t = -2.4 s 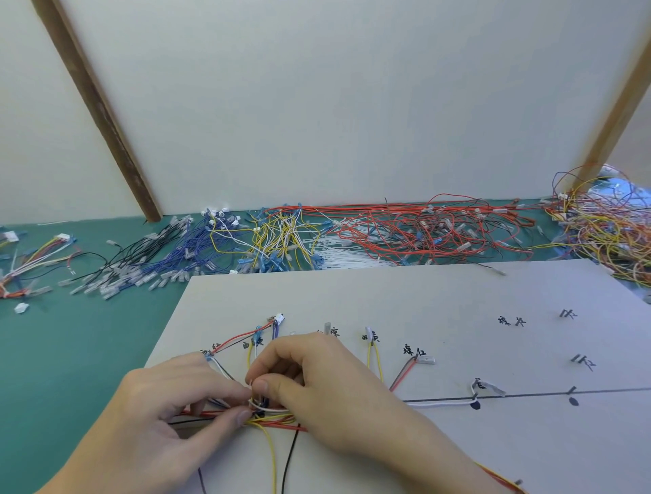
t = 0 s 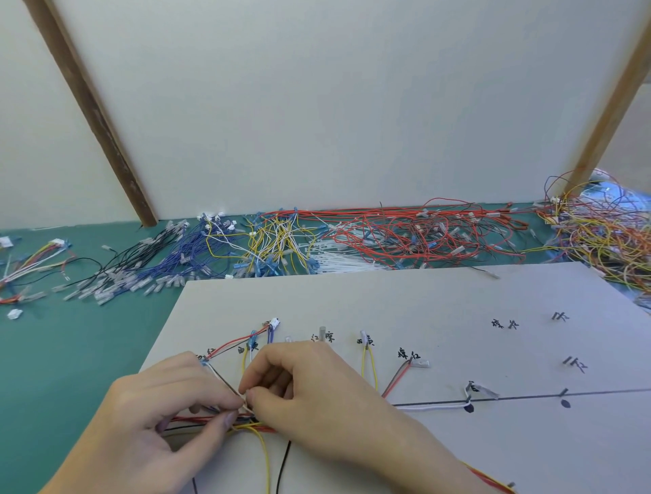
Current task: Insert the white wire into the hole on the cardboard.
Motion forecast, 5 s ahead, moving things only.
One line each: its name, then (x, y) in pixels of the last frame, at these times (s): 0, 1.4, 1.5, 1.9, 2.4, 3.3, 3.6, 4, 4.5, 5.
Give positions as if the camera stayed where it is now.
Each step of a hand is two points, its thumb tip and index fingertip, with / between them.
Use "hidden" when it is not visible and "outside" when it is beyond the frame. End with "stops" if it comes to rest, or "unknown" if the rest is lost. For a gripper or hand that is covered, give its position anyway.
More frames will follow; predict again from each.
left hand: (214, 422)/(221, 405) (234, 413)/(245, 412) (234, 415)/(244, 417) (233, 419)/(243, 416) (241, 416)/(245, 404) (233, 411)/(239, 400) (236, 407)/(242, 395) (238, 411)/(247, 397) (236, 411)/(241, 400) (237, 411)/(243, 393)

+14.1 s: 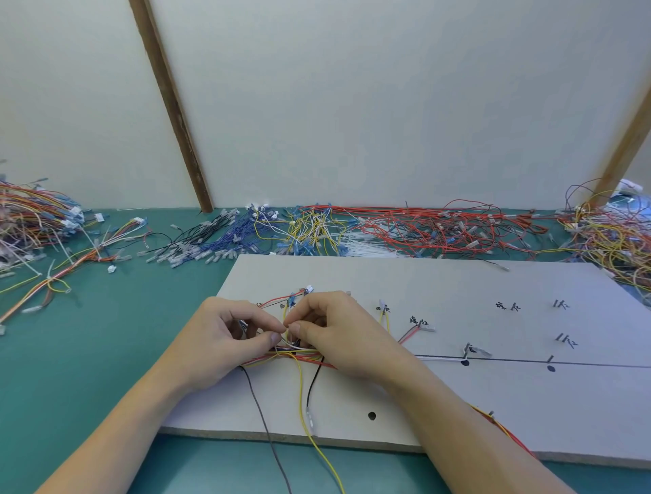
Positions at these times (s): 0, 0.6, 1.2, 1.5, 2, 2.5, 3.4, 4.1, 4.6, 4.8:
left hand: (278, 335)/(283, 329) (279, 337)/(284, 330) (279, 335)/(283, 328) (283, 334)/(285, 327) (283, 334)/(284, 325) (284, 329)/(286, 329) (283, 334)/(284, 337) (283, 333)/(284, 338) (288, 342)/(283, 343) (288, 344)/(285, 344)
right hand: (297, 324)/(287, 325) (300, 321)/(286, 325) (294, 326)/(285, 326) (291, 326)/(284, 328) (286, 327)/(288, 329) (291, 326)/(290, 329) (295, 320)/(291, 323) (288, 319)/(288, 325) (291, 312)/(289, 317) (292, 308)/(291, 314)

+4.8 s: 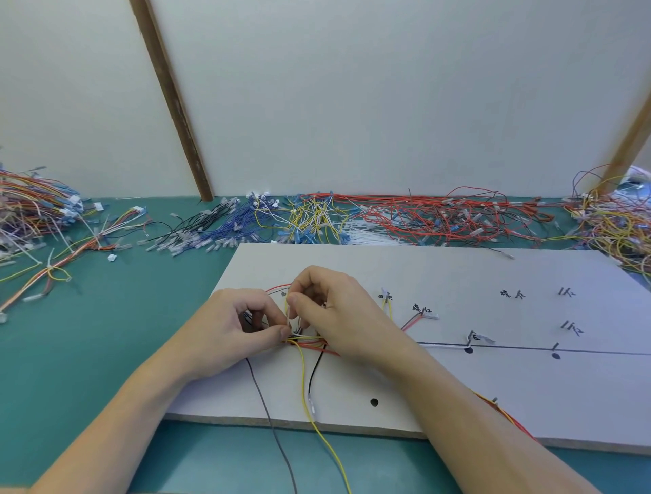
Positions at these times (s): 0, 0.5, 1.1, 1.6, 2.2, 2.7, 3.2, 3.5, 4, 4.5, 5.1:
left hand: (289, 331)/(286, 331) (290, 334)/(287, 334) (292, 338)/(286, 340) (292, 337)/(284, 342) (290, 339)/(289, 336) (289, 332)/(288, 339) (288, 336)/(286, 342) (289, 336)/(287, 340) (271, 374)/(274, 368) (238, 413)/(237, 401) (271, 400)/(276, 402)
right hand: (294, 295)/(292, 301) (292, 293)/(293, 299) (290, 294)/(291, 301) (291, 293)/(293, 302) (309, 258)/(295, 298) (292, 306)/(288, 313) (296, 309)/(294, 317) (295, 307)/(293, 318) (299, 273)/(284, 275) (329, 263)/(310, 266) (296, 424)/(304, 387)

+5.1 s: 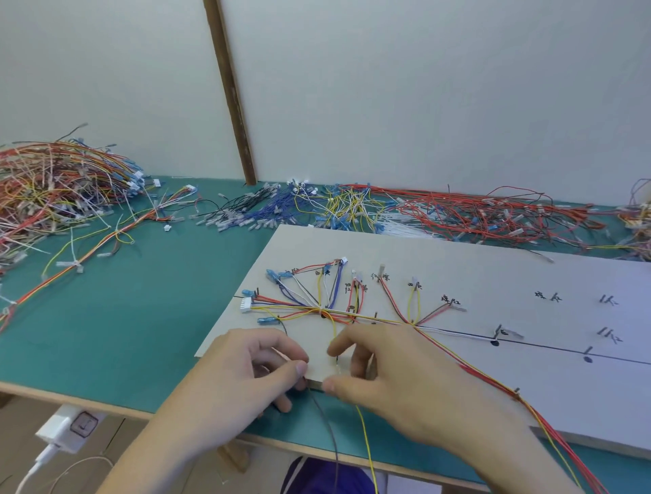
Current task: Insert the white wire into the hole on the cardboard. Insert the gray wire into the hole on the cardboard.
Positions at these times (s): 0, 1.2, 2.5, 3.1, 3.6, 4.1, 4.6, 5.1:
white zip tie: hidden hidden hidden (404, 204) (357, 225) (391, 238) (360, 247) (345, 248)
left hand: (302, 360)/(307, 361) (370, 283)/(365, 280) (362, 281)/(362, 283) (359, 280)/(363, 281) (347, 240)/(352, 227) (350, 243)/(355, 243) (357, 249)/(359, 247) (355, 246)/(358, 233)
right hand: (324, 381)/(332, 353) (343, 365)/(335, 350) (410, 231)/(406, 228) (408, 202)/(405, 204) (358, 223)/(362, 232) (387, 246)/(384, 238) (365, 245)/(354, 245) (369, 268)/(364, 273)

